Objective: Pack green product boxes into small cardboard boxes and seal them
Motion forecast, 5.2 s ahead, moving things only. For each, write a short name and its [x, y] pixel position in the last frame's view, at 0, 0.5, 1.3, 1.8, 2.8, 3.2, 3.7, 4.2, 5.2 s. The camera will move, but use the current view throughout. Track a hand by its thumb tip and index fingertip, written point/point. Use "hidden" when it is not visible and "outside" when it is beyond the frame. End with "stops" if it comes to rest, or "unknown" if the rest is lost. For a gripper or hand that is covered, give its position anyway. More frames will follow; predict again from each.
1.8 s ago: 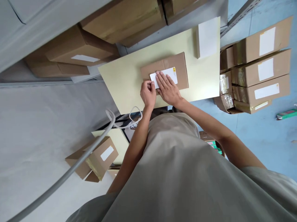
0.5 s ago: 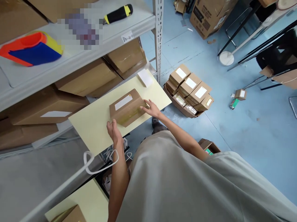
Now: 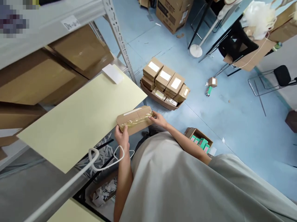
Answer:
small taped cardboard box with white label: [135, 120] [173, 103] [184, 91] [186, 91] [184, 92] [183, 93] [186, 92] stops
left hand: [126, 124]/[123, 122] [171, 103]/[169, 102] [184, 89]/[184, 90] [181, 94]/[181, 95] [188, 92]/[185, 93] [184, 94]/[182, 94] [176, 95]/[174, 96] [147, 104]/[147, 106] outside
right hand: [147, 116]/[148, 113] [186, 98]/[186, 97] [185, 87]/[187, 84] [187, 87]/[188, 85] [191, 88]/[193, 86] [190, 91]/[192, 87] [188, 91]/[192, 88] unknown

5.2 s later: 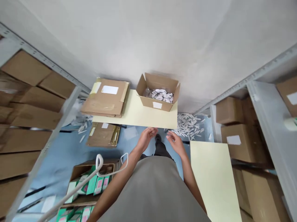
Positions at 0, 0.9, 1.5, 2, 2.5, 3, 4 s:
green product box with pink picture: hidden [86, 179] [86, 179] [86, 179] [86, 179] [85, 181] [82, 191]
green product box with white end: hidden [81, 192] [81, 192] [81, 192] [81, 192] [80, 194] [94, 190]
left hand: [153, 129]/[152, 131] [68, 205]/[67, 206] outside [73, 202]/[76, 200] unknown
right hand: [166, 136]/[166, 132] [72, 194]/[78, 186] [58, 216]/[64, 210] [84, 186]/[87, 182] [92, 181]/[95, 173] [84, 184]/[87, 178] [87, 187]/[90, 183]

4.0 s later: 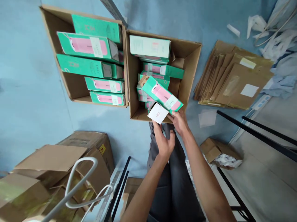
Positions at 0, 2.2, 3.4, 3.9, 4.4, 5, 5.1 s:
green product box with pink picture: [161, 94] [154, 102] [169, 83] outside outside outside outside
green product box with white end: [158, 113] [151, 90] [151, 90] [151, 90] hidden hidden hidden
left hand: [171, 131]/[154, 119] [147, 101]/[144, 93] [159, 103]/[155, 93] outside unknown
right hand: [171, 112]/[172, 105] [172, 99]/[177, 91] [172, 94]/[178, 85] [197, 219]/[212, 201] outside outside outside

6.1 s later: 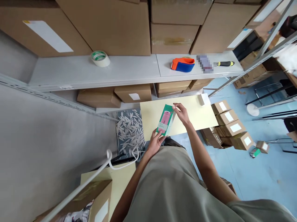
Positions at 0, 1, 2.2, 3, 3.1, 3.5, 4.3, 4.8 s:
green product box with pink picture: [166, 120] [174, 116] [173, 115] stops
left hand: [162, 131]/[159, 129] [168, 126]/[169, 125] [168, 124]/[168, 123] [170, 124]/[169, 123] [170, 124]/[168, 123] [172, 125]/[166, 124] [171, 124]/[167, 123] [170, 124]/[167, 123]
right hand: [173, 106]/[175, 108] [175, 103]/[172, 103] [177, 102]/[172, 102] [177, 100]/[173, 102] [176, 101]/[173, 102] stops

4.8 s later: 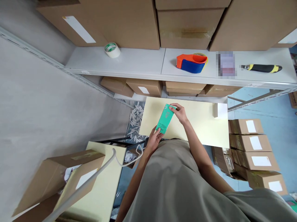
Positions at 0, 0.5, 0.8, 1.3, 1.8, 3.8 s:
green product box with pink picture: [165, 119] [163, 118] [163, 119] [155, 125] [159, 122] [147, 107]
right hand: [169, 107]/[169, 106] [168, 107]/[168, 105] [168, 108]/[168, 106] [161, 139]/[155, 140] [161, 125]/[160, 122] [149, 105]/[150, 101]

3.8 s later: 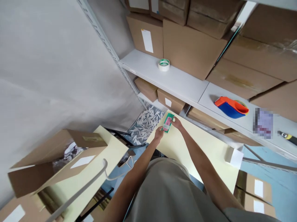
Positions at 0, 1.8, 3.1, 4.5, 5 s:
foldable cardboard box with label and old tape: [19, 211] outside outside [205, 162] [208, 160]
left hand: [166, 129]/[165, 128] outside outside unknown
right hand: [169, 120]/[171, 116] [82, 217]/[88, 212] [59, 196]/[80, 171] [204, 166]/[206, 158] [221, 156]/[213, 150]

